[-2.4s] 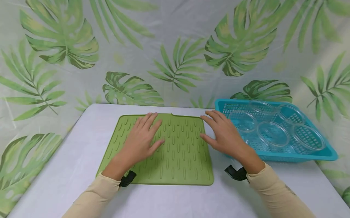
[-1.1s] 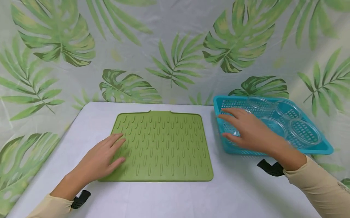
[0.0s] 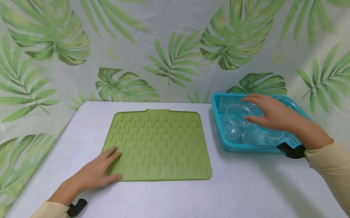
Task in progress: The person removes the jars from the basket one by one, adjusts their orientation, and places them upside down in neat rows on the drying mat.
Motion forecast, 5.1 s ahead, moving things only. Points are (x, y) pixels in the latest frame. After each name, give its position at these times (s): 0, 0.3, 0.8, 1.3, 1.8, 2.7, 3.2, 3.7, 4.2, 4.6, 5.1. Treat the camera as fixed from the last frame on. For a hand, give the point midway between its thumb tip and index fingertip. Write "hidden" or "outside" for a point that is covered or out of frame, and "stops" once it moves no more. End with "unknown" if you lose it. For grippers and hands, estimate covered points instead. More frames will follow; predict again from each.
clear plastic jar: (235, 122) (235, 122) (235, 122) (235, 122) (235, 121) (245, 100) (240, 99) (233, 95) (218, 97) (202, 104) (189, 108)
right hand: (244, 111) (242, 108) (240, 112) (237, 115) (238, 112) (251, 93) (247, 91) (240, 85) (224, 88) (204, 98) (188, 105)

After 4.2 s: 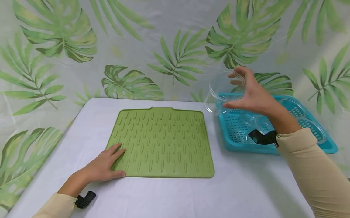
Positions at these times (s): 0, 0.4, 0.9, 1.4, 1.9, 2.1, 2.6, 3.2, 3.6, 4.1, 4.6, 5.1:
clear plastic jar: (223, 95) (206, 102) (193, 106) (182, 117) (183, 118) (184, 118) (181, 121) (181, 121) (179, 122) (176, 123) (174, 125) (170, 127)
left hand: (129, 160) (130, 160) (130, 160) (130, 160) (127, 149) (127, 137) (150, 115) (156, 113) (166, 116) (175, 119) (174, 121) (171, 124)
right hand: (229, 87) (209, 97) (193, 103) (179, 114) (177, 117) (177, 118) (176, 120) (177, 120) (174, 122) (173, 124) (171, 126) (170, 129)

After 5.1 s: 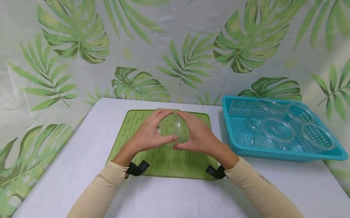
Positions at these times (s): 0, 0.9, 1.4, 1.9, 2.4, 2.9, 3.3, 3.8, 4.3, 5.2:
clear plastic jar: (177, 127) (174, 130) (177, 128) (180, 120) (180, 120) (179, 120) (177, 121) (183, 123) (204, 122) (223, 121)
left hand: (178, 124) (169, 124) (166, 120) (164, 113) (165, 111) (165, 113) (164, 115) (152, 124) (136, 146) (134, 154)
right hand: (177, 129) (183, 133) (188, 129) (198, 117) (198, 116) (200, 115) (198, 116) (202, 116) (219, 116) (236, 118)

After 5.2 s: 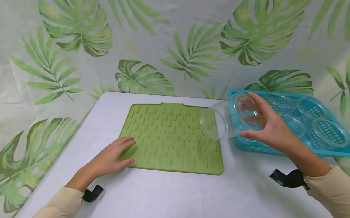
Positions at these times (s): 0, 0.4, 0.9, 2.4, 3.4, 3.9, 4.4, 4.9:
clear plastic jar: (230, 117) (229, 117) (228, 111) (198, 96) (159, 100) (147, 103) (145, 104) (141, 105)
right hand: (244, 114) (241, 112) (236, 104) (199, 88) (160, 92) (149, 95) (146, 97) (143, 97)

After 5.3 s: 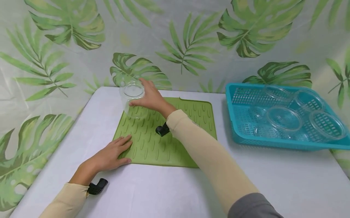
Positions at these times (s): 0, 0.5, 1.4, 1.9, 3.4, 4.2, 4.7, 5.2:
right hand: (137, 91) (138, 91) (139, 92) (139, 93) (190, 96) (258, 110) (281, 111) (278, 116)

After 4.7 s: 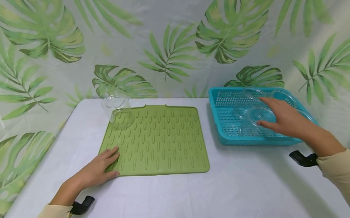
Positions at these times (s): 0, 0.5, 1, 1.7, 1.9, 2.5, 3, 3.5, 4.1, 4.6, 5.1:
clear plastic jar: (255, 123) (255, 123) (255, 123) (257, 115) (257, 115) (253, 111) (241, 108) (232, 106) (210, 106) (186, 111) (179, 120)
right hand: (259, 111) (258, 116) (258, 118) (262, 108) (262, 108) (259, 105) (246, 101) (233, 99) (212, 98) (188, 108) (179, 118)

